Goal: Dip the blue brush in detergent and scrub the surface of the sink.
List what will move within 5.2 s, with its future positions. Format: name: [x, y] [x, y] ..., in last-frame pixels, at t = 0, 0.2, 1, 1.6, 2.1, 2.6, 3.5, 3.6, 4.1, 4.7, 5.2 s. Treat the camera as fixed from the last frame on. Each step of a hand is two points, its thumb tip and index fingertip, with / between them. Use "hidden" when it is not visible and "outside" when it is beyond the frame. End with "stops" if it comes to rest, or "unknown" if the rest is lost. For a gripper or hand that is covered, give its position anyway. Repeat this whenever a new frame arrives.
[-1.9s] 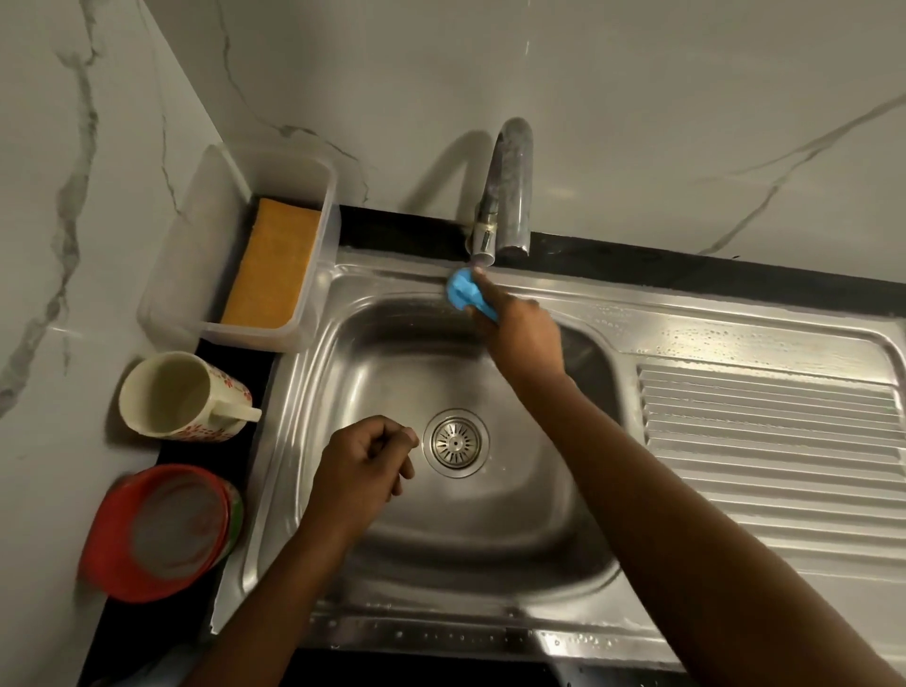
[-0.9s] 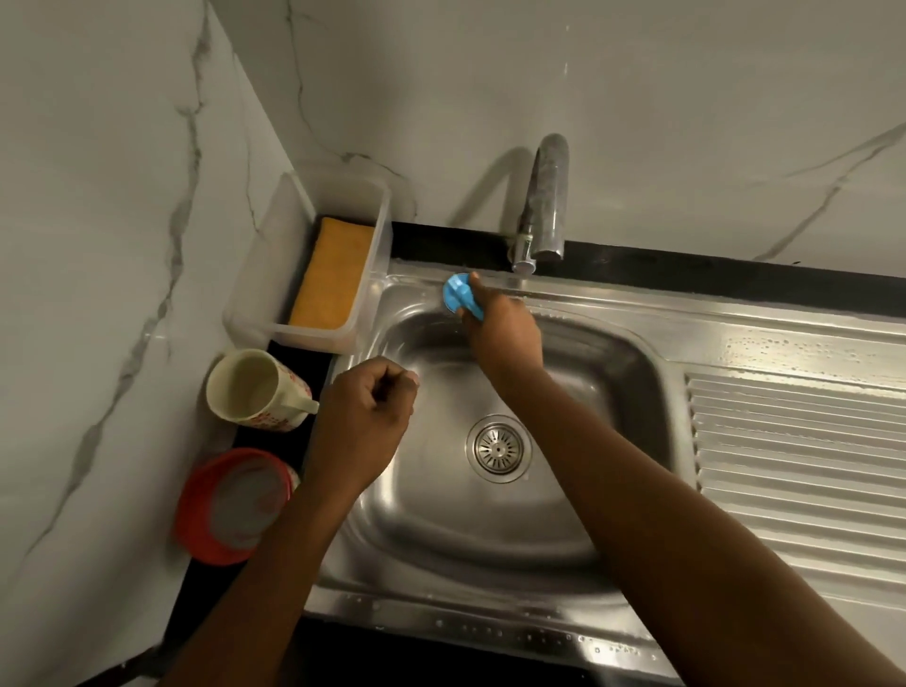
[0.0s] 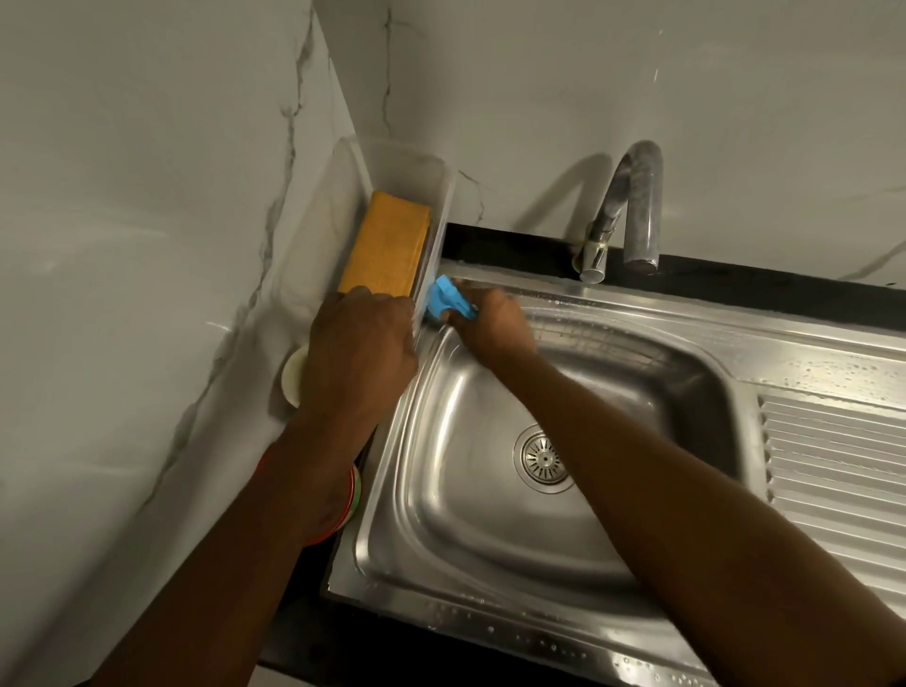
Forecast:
blue scrub brush: [449, 297] [444, 334] [446, 281] [480, 290] [528, 318] [456, 419] [309, 509] [324, 509] [416, 413] [400, 483] [402, 497]
clear plastic container with orange cloth: [368, 238] [367, 234] [372, 228] [381, 240] [392, 251] [391, 260] stops
left hand: [396, 339]/[393, 345] [404, 312]/[398, 325] [394, 302]/[388, 308] [402, 307]/[398, 318] [414, 324]/[404, 337] [397, 335]/[386, 293] [266, 476]/[257, 451] [263, 483]/[256, 464] [296, 515]/[295, 498] [318, 512]/[320, 503] [311, 509]/[314, 509]
right hand: [449, 308]/[461, 280] [444, 347]/[454, 311] [444, 291]/[454, 265] [485, 300]/[495, 267] [523, 329]/[539, 302] [456, 431]/[455, 402] [288, 519]/[288, 494] [325, 516]/[323, 485] [401, 431]/[423, 399] [394, 502]/[405, 462] [399, 516]/[404, 470]

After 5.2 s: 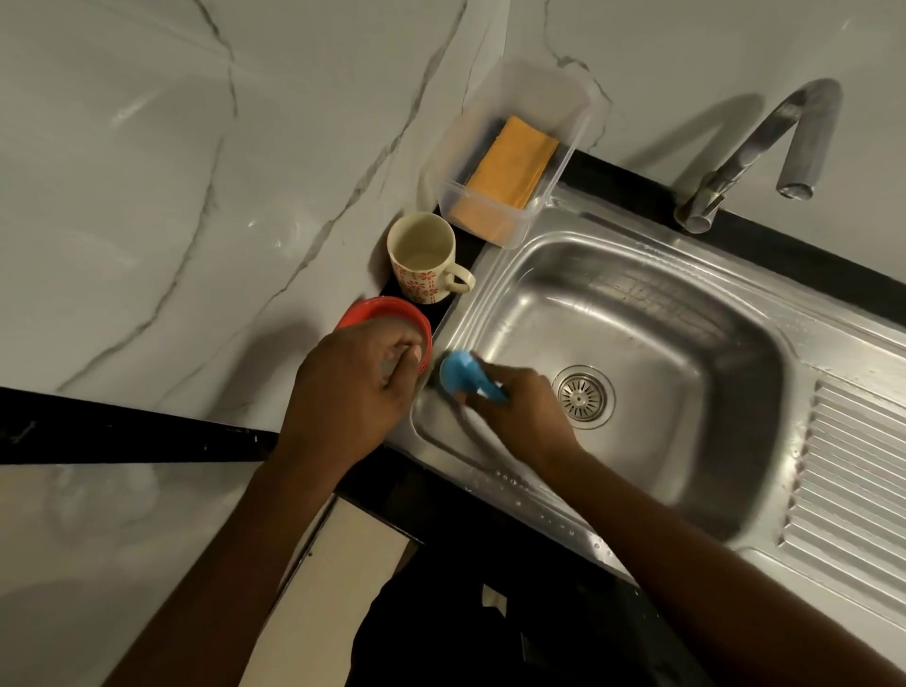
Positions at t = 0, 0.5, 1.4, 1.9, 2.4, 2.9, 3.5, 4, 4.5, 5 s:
blue scrub brush: [467, 375] [434, 415] [435, 422] [551, 478] [705, 561] [641, 535] [808, 414] [733, 530] [542, 382] [550, 275]
left hand: [414, 343]/[412, 347] [419, 351]/[415, 347] [455, 343]/[454, 333] [492, 352]/[499, 343] [576, 400]/[583, 398] [660, 455]/[668, 453] [638, 469]/[646, 467] [555, 414]/[563, 412] [493, 396]/[497, 385] [493, 377]/[499, 372]
right hand: [463, 389]/[473, 354] [438, 435]/[432, 398] [435, 442]/[438, 406] [552, 504]/[546, 467] [702, 594]/[695, 555] [638, 565]/[633, 520] [794, 433]/[817, 401] [736, 552]/[738, 507] [542, 386]/[539, 391] [541, 271]/[531, 293]

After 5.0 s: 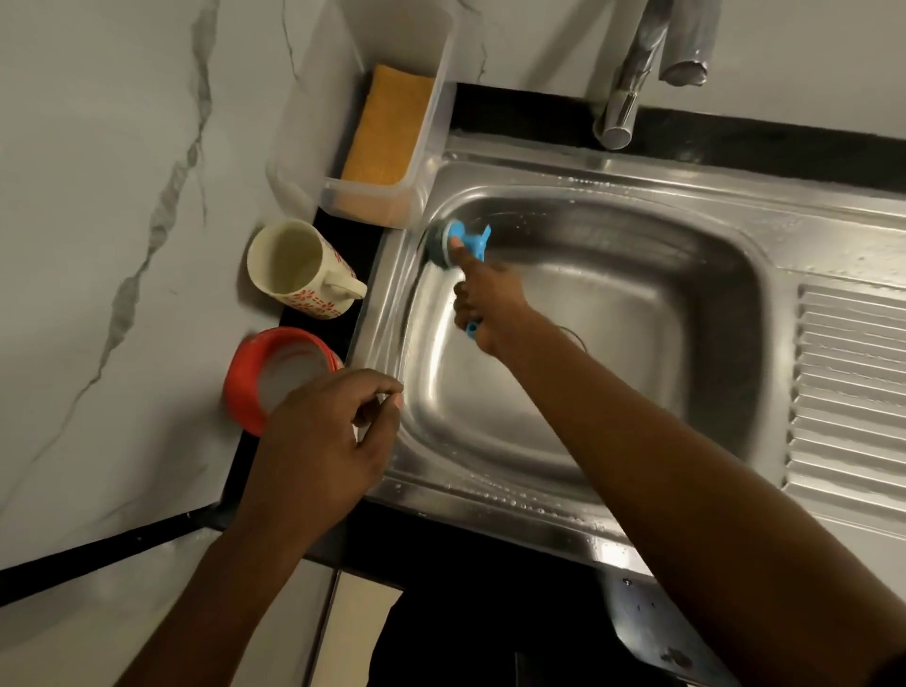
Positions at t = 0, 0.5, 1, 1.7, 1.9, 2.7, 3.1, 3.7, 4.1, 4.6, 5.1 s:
blue scrub brush: [462, 246] [456, 278] [450, 277] [464, 269] [468, 257] [462, 260] [462, 256] [409, 300] [285, 370] [257, 385] [436, 391]
left hand: [395, 401]/[403, 391] [395, 382]/[404, 372] [398, 376]/[405, 368] [410, 360]/[416, 357] [417, 369]/[422, 363] [429, 361]/[436, 353] [430, 355]/[436, 350] [320, 397]/[326, 388] [232, 447]/[239, 449] [231, 459]/[241, 458] [295, 436]/[301, 429]
right hand: [448, 246]/[448, 272] [454, 275]/[460, 295] [455, 269]/[441, 299] [462, 254]/[452, 286] [466, 243]/[458, 277] [463, 252]/[455, 280] [462, 249]/[449, 280] [411, 292]/[423, 338] [286, 387]/[298, 355] [257, 393]/[263, 355] [447, 378]/[447, 392]

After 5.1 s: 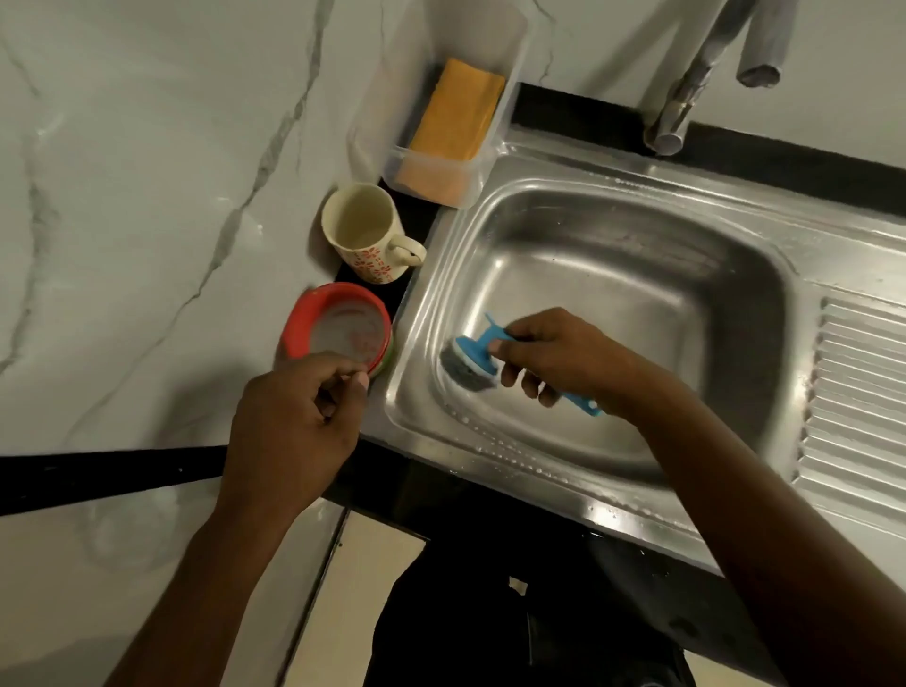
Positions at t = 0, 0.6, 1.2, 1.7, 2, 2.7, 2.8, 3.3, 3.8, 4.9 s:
blue scrub brush: [483, 354] [475, 378] [473, 378] [466, 332] [460, 362] [494, 267] [474, 307] [505, 259] [483, 293] [504, 395]
left hand: [360, 373]/[364, 370] [435, 377]/[442, 369] [445, 360]/[453, 356] [441, 356]/[447, 354] [442, 364]/[450, 356] [448, 347]/[454, 344] [447, 349]/[450, 349] [458, 355]/[464, 356] [456, 357]/[462, 355] [472, 360]/[481, 357]
right hand: [495, 343]/[492, 357] [458, 379]/[479, 389] [457, 373]/[472, 385] [468, 317]/[470, 335] [459, 355]/[459, 360] [495, 255]/[489, 275] [478, 295]/[482, 314] [497, 272]/[520, 245] [489, 312]/[495, 279] [503, 404]/[499, 396]

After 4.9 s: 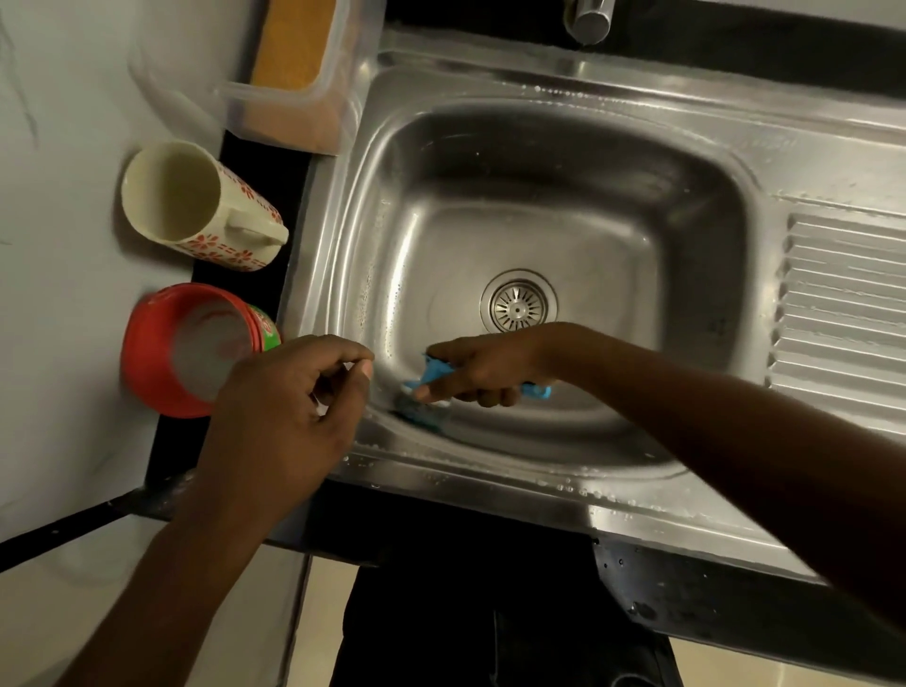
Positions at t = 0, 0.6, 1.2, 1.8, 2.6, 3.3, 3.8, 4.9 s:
blue scrub brush: [433, 380] [460, 390] [512, 402] [558, 411] [505, 408] [593, 424] [638, 425] [584, 421]
left hand: [362, 366]/[374, 361] [393, 339]/[400, 337] [392, 351]/[401, 348] [390, 362]/[397, 358] [432, 373]/[440, 367] [438, 367]/[446, 361] [448, 372]/[453, 367] [426, 385]/[437, 380]
right hand: [428, 395]/[432, 377] [450, 400]/[464, 396] [499, 413]/[513, 412] [547, 425]/[561, 423] [497, 417]/[513, 405] [576, 436]/[597, 424] [619, 437]/[661, 428] [562, 421]/[601, 416]

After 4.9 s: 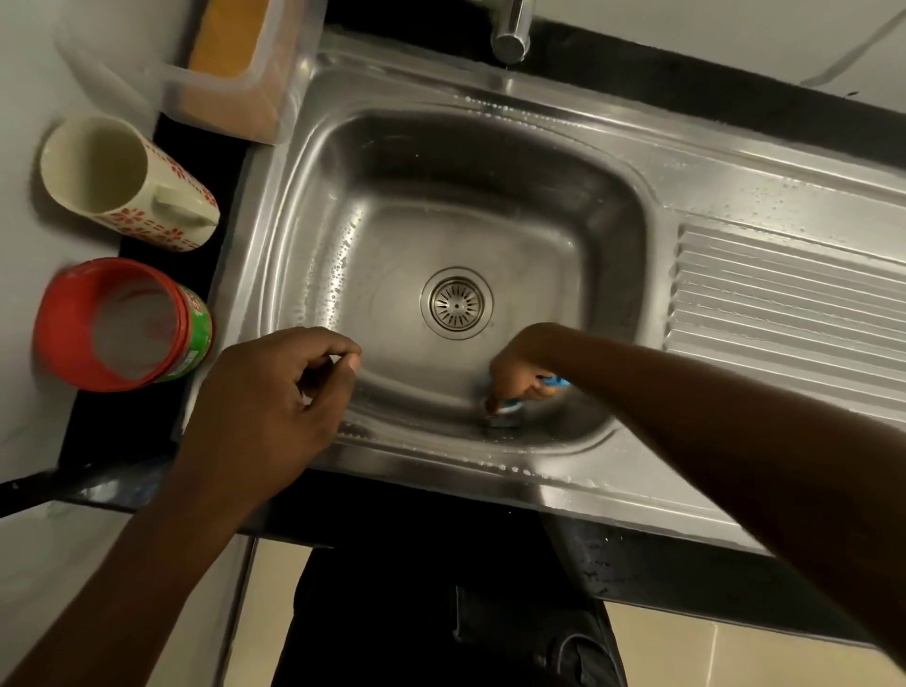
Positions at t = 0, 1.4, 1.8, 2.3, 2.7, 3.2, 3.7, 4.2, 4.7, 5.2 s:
blue scrub brush: [510, 405] [76, 333] [69, 313] [538, 352] [571, 390] [587, 393] [574, 392] [551, 393] [602, 304] [584, 399]
left hand: [349, 357]/[360, 354] [38, 455]/[62, 452] [87, 426]/[102, 431] [349, 389]/[355, 392] [418, 389]/[425, 391] [440, 388]/[447, 392] [434, 384]/[441, 386] [416, 389]/[422, 389] [415, 395]/[421, 394] [423, 402]/[429, 400]
right hand: [491, 406]/[524, 399] [79, 336]/[50, 293] [70, 317]/[56, 278] [528, 356]/[533, 327] [556, 416]/[556, 374] [578, 415]/[601, 374] [562, 406]/[578, 376] [545, 386]/[537, 364] [559, 325]/[546, 316] [571, 410]/[589, 373]

